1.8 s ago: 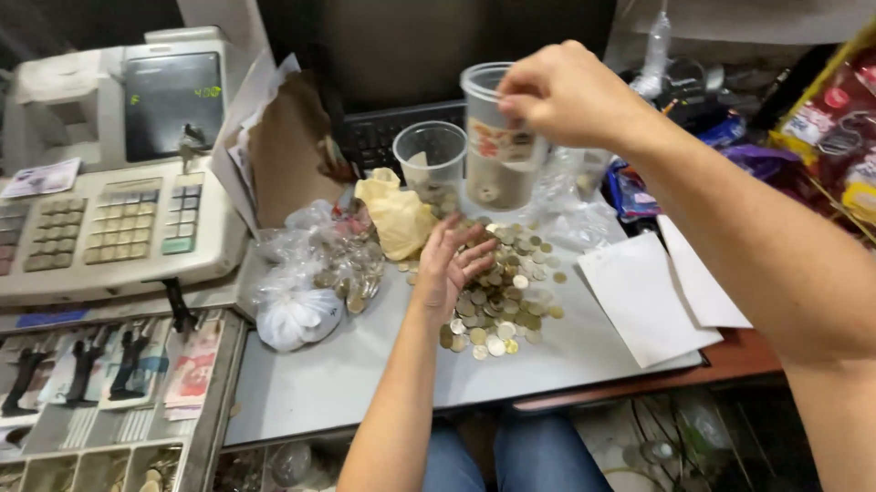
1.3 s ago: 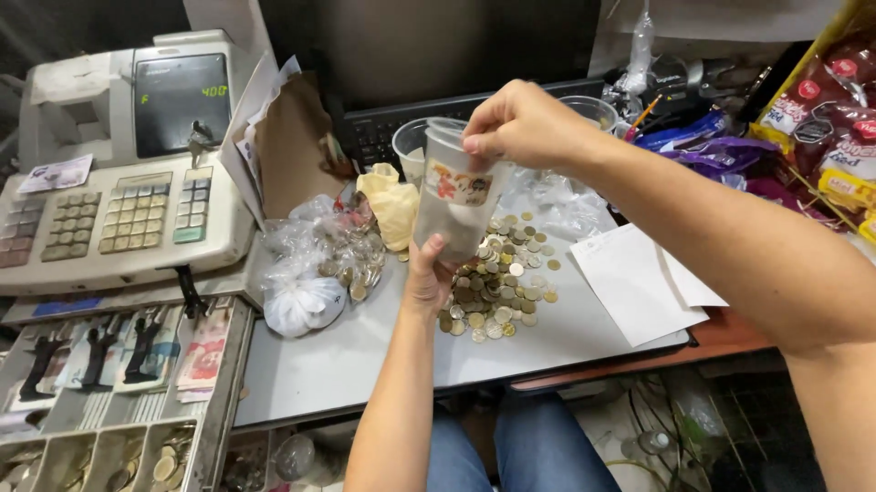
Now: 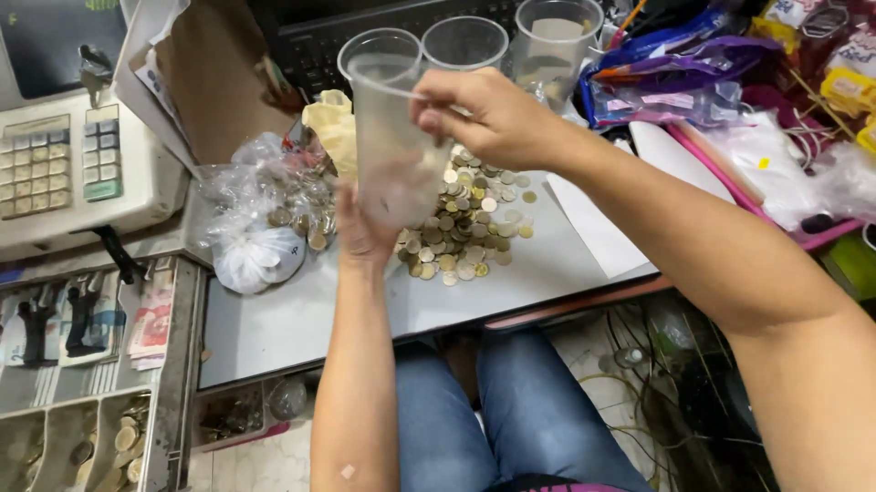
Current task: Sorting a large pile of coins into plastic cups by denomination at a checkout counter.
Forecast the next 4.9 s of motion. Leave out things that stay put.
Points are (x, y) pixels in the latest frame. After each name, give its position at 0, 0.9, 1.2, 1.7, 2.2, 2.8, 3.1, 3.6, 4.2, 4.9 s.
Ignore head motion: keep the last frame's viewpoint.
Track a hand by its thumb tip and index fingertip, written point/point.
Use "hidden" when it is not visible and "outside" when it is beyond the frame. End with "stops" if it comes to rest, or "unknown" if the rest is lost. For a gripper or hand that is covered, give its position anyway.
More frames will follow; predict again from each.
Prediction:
plain clear plastic cup: (401, 150) (422, 383) (445, 386) (461, 374) (461, 368) (466, 367) stops
left hand: (342, 184)/(406, 128) (419, 412)/(389, 343) (466, 429)/(416, 360) (488, 398)/(437, 346) (488, 404)/(422, 343) (492, 401)/(418, 331) (492, 395)/(427, 321) (495, 397)/(436, 324) stops
right hand: (427, 115)/(422, 130) (471, 322)/(462, 303) (474, 328)/(469, 282) (454, 365)/(439, 303) (472, 377)/(454, 319) (473, 377)/(452, 314) (477, 369)/(461, 306) (477, 357)/(470, 299) (499, 307)/(507, 252) (518, 307)/(511, 268)

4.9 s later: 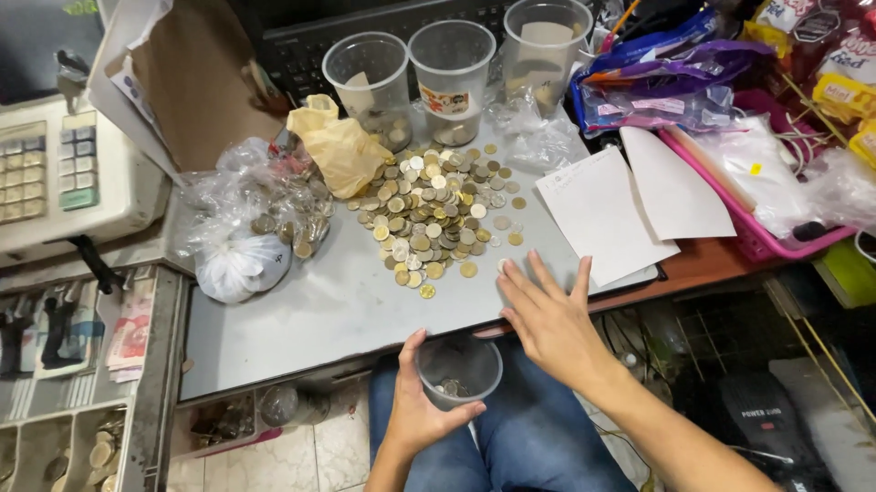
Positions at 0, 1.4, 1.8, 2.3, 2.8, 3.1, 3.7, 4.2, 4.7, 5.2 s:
left hand: (480, 407)/(422, 332) (479, 405)/(422, 331) (480, 405)/(422, 333) (482, 360)/(419, 332) (482, 404)/(425, 331) stops
right hand: (504, 316)/(497, 277) (499, 272)/(513, 230) (479, 357)/(472, 328) (494, 311)/(499, 267) (471, 326)/(463, 275) (479, 284)/(481, 239) (472, 302)/(471, 253) (458, 326)/(450, 268) (459, 309)/(450, 260) (456, 323)/(451, 263)

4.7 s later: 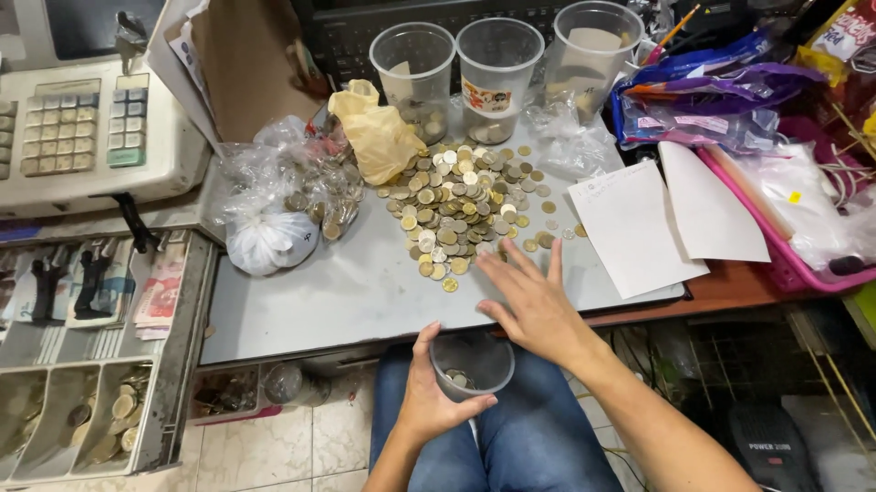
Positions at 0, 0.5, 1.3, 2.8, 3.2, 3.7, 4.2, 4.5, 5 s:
right hand: (479, 308)/(476, 259) (475, 322)/(476, 262) (516, 313)/(514, 261) (476, 348)/(471, 296) (483, 284)/(495, 228) (485, 352)/(469, 311) (482, 319)/(477, 254) (480, 290)/(486, 244) (488, 337)/(494, 304)

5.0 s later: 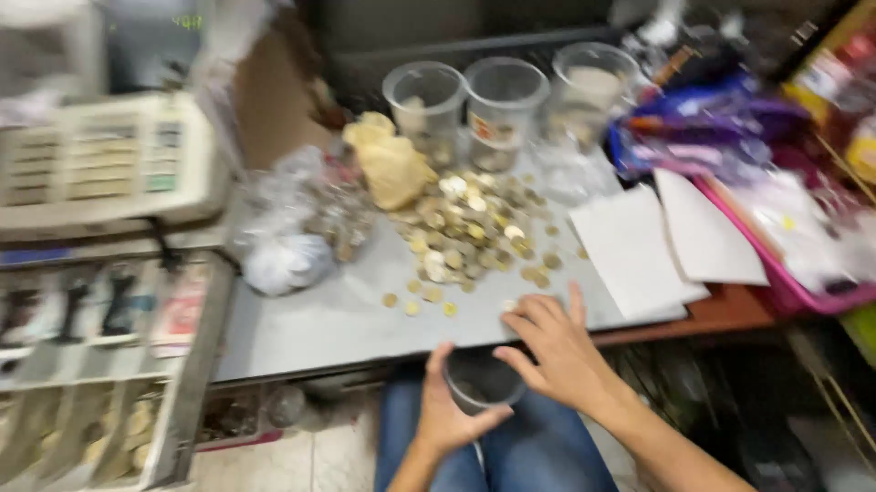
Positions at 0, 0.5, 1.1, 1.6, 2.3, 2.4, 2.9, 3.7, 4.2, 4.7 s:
right hand: (498, 354)/(503, 322) (507, 291)/(510, 247) (517, 299)/(524, 272) (498, 323)/(497, 279) (496, 311)/(491, 273) (491, 287)/(502, 238) (497, 327)/(484, 283) (496, 291)/(504, 240) (490, 308)/(487, 252) (474, 348)/(462, 295)

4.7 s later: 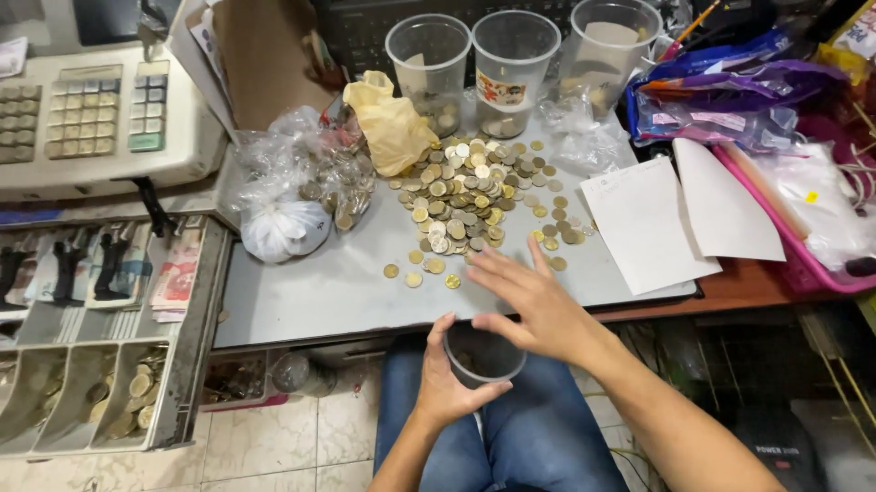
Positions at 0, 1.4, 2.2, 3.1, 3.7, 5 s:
right hand: (474, 325)/(464, 270) (503, 310)/(497, 274) (495, 335)/(486, 284) (449, 323)/(444, 259) (457, 324)/(461, 260) (432, 302)/(418, 255)

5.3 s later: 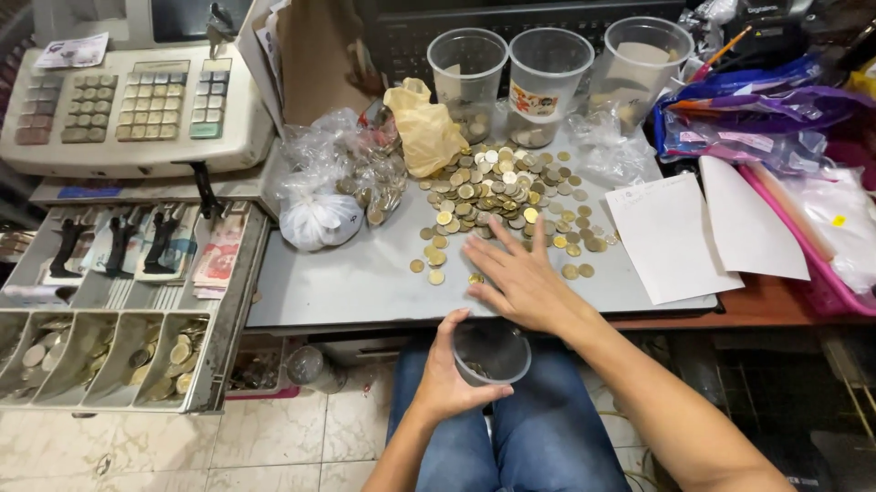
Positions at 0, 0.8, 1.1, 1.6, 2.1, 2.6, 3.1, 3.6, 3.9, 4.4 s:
right hand: (469, 293)/(464, 246) (510, 345)/(499, 298) (482, 300)/(478, 231) (510, 340)/(496, 281) (494, 289)/(509, 232) (513, 356)/(504, 326) (499, 304)/(507, 253) (486, 270)/(493, 222) (518, 298)/(513, 271) (487, 292)/(492, 234)

